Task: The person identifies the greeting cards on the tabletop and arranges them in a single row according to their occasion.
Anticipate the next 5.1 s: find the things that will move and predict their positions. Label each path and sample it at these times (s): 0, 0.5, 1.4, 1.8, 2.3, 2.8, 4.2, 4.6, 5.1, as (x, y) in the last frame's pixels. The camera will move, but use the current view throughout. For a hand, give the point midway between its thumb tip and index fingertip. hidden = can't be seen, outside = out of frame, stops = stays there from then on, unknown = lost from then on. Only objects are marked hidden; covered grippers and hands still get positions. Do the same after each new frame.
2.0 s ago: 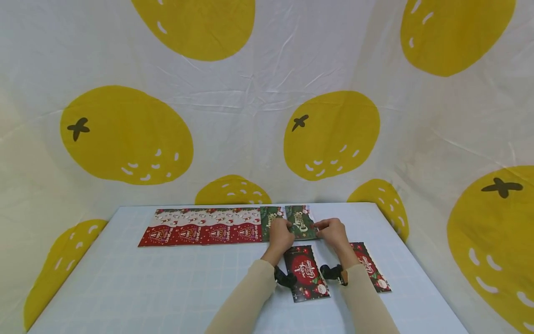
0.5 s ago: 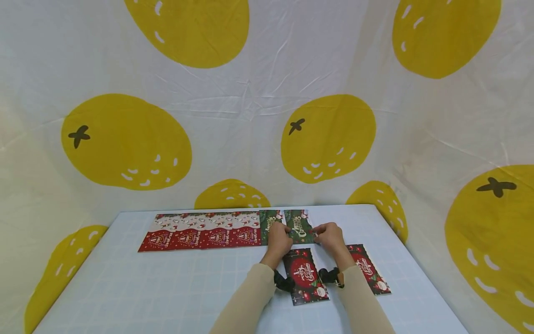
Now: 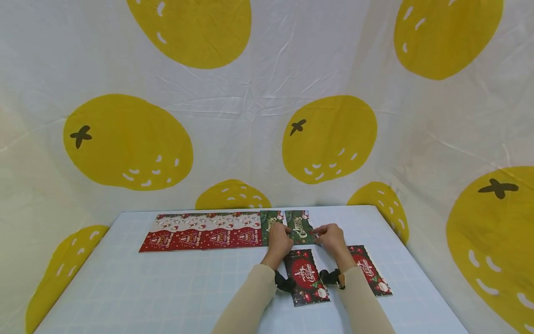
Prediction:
left hand: (290, 238) (289, 238) (290, 239) (290, 240) (291, 239) (291, 241) (285, 257) stops
right hand: (316, 238) (315, 238) (315, 239) (315, 239) (316, 238) (317, 240) (311, 256) stops

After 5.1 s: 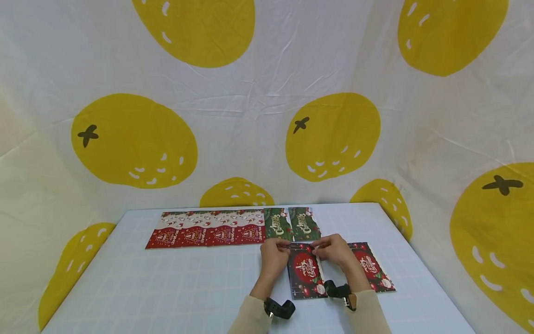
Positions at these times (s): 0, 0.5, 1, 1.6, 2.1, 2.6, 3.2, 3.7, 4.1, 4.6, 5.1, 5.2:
dark Christmas card with red circle: (307, 269) (304, 267) (303, 265) (303, 263) (307, 254) (310, 246) (309, 244) (298, 233) (290, 229) stops
left hand: (288, 251) (287, 248) (285, 247) (285, 245) (290, 246) (294, 250) (294, 252) (284, 245) (278, 242) stops
right hand: (313, 251) (312, 249) (311, 246) (312, 244) (321, 236) (328, 232) (327, 231) (314, 235) (307, 239) stops

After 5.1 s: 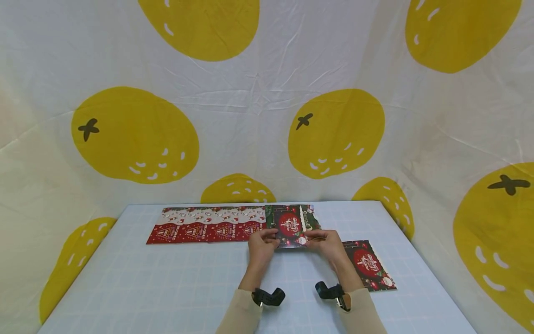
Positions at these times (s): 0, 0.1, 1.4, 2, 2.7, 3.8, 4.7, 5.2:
dark Christmas card with red circle: (290, 225) (290, 225) (314, 218) (328, 218) stops
left hand: (278, 238) (278, 238) (302, 231) (315, 232) (327, 234) stops
right hand: (306, 241) (307, 241) (331, 232) (347, 231) stops

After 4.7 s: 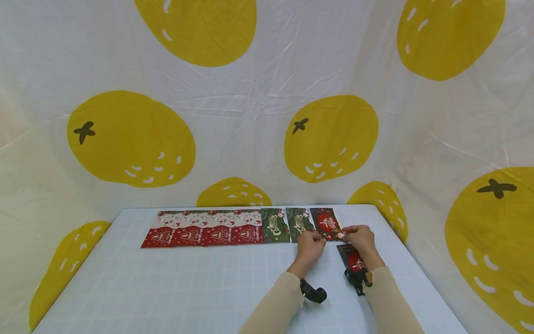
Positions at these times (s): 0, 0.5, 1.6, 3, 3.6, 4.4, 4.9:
left hand: (325, 240) (324, 241) (324, 240) (333, 240) (345, 251) (346, 255) (346, 256)
right hand: (345, 236) (345, 236) (345, 235) (350, 232) (362, 240) (370, 246) (368, 248)

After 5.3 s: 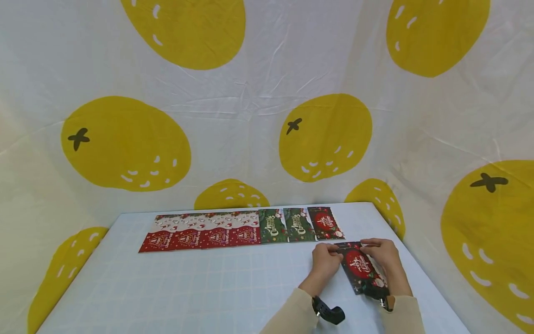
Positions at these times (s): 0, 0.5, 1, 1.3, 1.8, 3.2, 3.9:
dark Christmas card with red circle: (360, 265) (358, 265) (357, 263) (357, 263) (356, 261) (357, 253) (349, 243)

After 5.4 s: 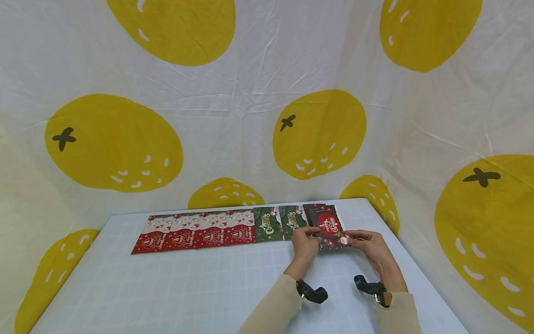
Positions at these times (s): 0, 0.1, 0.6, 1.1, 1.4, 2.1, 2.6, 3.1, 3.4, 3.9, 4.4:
dark Christmas card with red circle: (330, 226) (330, 226) (331, 223) (336, 220) (339, 218) (347, 215) stops
left hand: (321, 238) (321, 238) (322, 234) (325, 232) (329, 229) (339, 228) (342, 229) stops
right hand: (347, 239) (347, 238) (350, 235) (357, 231) (359, 229) (367, 225) (368, 225) (365, 227) stops

